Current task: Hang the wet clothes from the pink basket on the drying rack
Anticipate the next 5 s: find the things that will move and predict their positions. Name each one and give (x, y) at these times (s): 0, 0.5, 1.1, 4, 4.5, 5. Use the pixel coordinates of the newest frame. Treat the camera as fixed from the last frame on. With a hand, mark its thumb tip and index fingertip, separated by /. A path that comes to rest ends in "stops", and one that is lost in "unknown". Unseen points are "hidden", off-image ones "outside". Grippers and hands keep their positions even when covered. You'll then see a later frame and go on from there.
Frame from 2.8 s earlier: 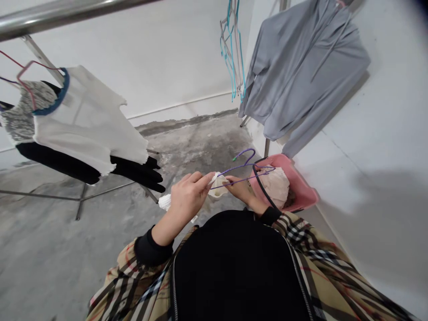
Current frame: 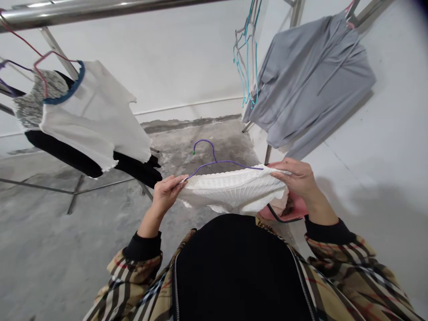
white ribbed top: (231, 191) (226, 185) (237, 182) (137, 110) stops
purple hanger: (217, 163) (225, 167) (241, 149) hidden hidden hidden
cream lace-trimmed top: (280, 202) (280, 202) (280, 202) (278, 180) (283, 173) (292, 164)
left hand: (185, 182)/(188, 178) (190, 179)/(191, 175) (171, 172)/(169, 167) (240, 203)/(234, 204) (246, 202)/(240, 203) (257, 161)/(264, 170)
right hand: (272, 173)/(270, 171) (268, 178)/(265, 173) (289, 168)/(285, 170) (265, 190)/(265, 188) (280, 176)/(277, 178) unknown

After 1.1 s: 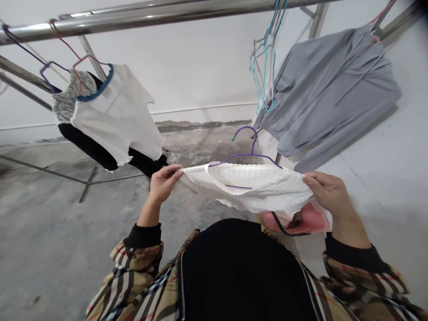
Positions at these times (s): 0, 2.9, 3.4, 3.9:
white ribbed top: (244, 187) (155, 110) stops
cream lace-trimmed top: (286, 217) (286, 190) (292, 184) (303, 175)
left hand: (182, 171)/(180, 167) (246, 210)/(239, 210) (252, 209)/(245, 209) (266, 169)/(273, 178)
right hand: (302, 178)/(297, 181) (272, 199)/(272, 197) (289, 186)/(285, 187) unknown

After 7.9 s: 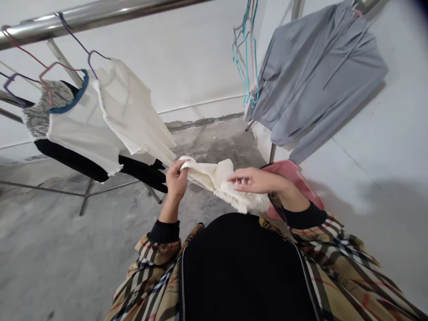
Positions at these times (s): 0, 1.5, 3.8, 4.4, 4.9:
cream lace-trimmed top: (221, 183) (235, 180) (207, 214) (193, 193) (208, 191)
turquoise hanger: (242, 61) (242, 61) (210, 63) (238, 197) (234, 186)
left hand: (188, 166)/(191, 161) (215, 184)/(212, 176) (208, 225)/(200, 224) (184, 170)/(183, 171) (212, 181)/(214, 179)
right hand: (233, 183)/(225, 176) (247, 152)/(246, 152) (232, 106)/(224, 105) (246, 193)/(241, 196) (228, 185)/(226, 191)

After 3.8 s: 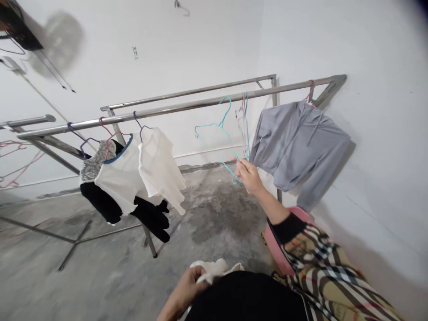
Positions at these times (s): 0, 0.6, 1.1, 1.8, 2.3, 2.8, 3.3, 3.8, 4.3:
cream lace-trimmed top: (214, 269) (202, 239) (216, 239) (222, 242) (222, 243) (221, 245) (218, 240) (221, 234) (224, 235)
turquoise hanger: (221, 138) (246, 245) (241, 232) (238, 220) (242, 214) (220, 218) (211, 218) (209, 216) (218, 215)
left hand: (214, 284)/(205, 283) (195, 214)/(193, 215) (220, 226)/(221, 225) (216, 229)/(217, 222) (212, 225)/(214, 218) (191, 226)/(192, 221) (183, 227)/(182, 223) (188, 228)/(187, 226) (199, 224)/(200, 226)
right hand: (236, 163)/(230, 161) (254, 242)/(249, 245) (235, 231)/(234, 239) (247, 228)/(258, 211) unknown

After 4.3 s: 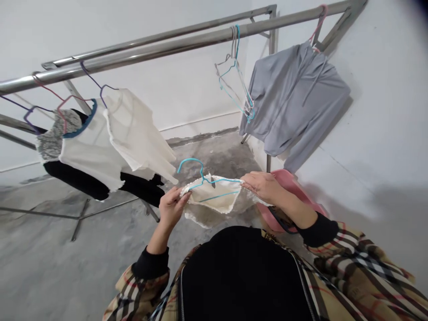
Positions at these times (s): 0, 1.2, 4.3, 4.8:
cream lace-trimmed top: (214, 200) (204, 186) (187, 138) (187, 138)
turquoise hanger: (206, 183) (201, 162) hidden (160, 87)
khaki garment: (284, 218) (284, 218) (282, 170) (236, 175)
left hand: (188, 193)/(189, 195) (225, 192)/(221, 180) unknown
right hand: (242, 185)/(239, 184) (228, 184)/(224, 175) (285, 171)/(275, 174) (276, 169)/(270, 146)

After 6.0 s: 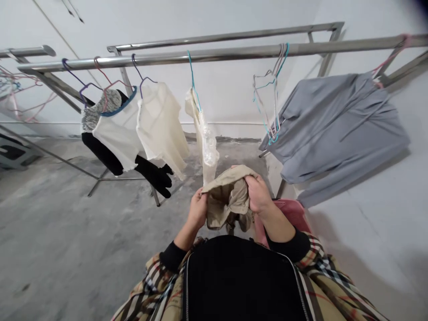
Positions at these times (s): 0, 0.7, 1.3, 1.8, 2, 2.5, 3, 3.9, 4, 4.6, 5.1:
khaki garment: (229, 196) (200, 224) (201, 220) (204, 216) (201, 214) (198, 205) (202, 205) (210, 209) (210, 208) (221, 204) (224, 205)
white wire hanger: (265, 94) (265, 94) (268, 93) (252, 120) (245, 132) (244, 211) (234, 198) (233, 184) (234, 186) (215, 190) (212, 188)
left hand: (209, 189)/(211, 187) (202, 204)/(198, 207) (199, 202)/(197, 205) (201, 199)/(202, 201) (194, 190)/(196, 195) (189, 183)/(194, 184) (229, 208)/(233, 203) (204, 188)/(210, 183) (205, 189)/(210, 183) (188, 198)/(191, 194) (187, 202)/(190, 198)
right hand: (238, 173)/(232, 169) (276, 115)/(280, 106) (288, 109)/(287, 109) unknown

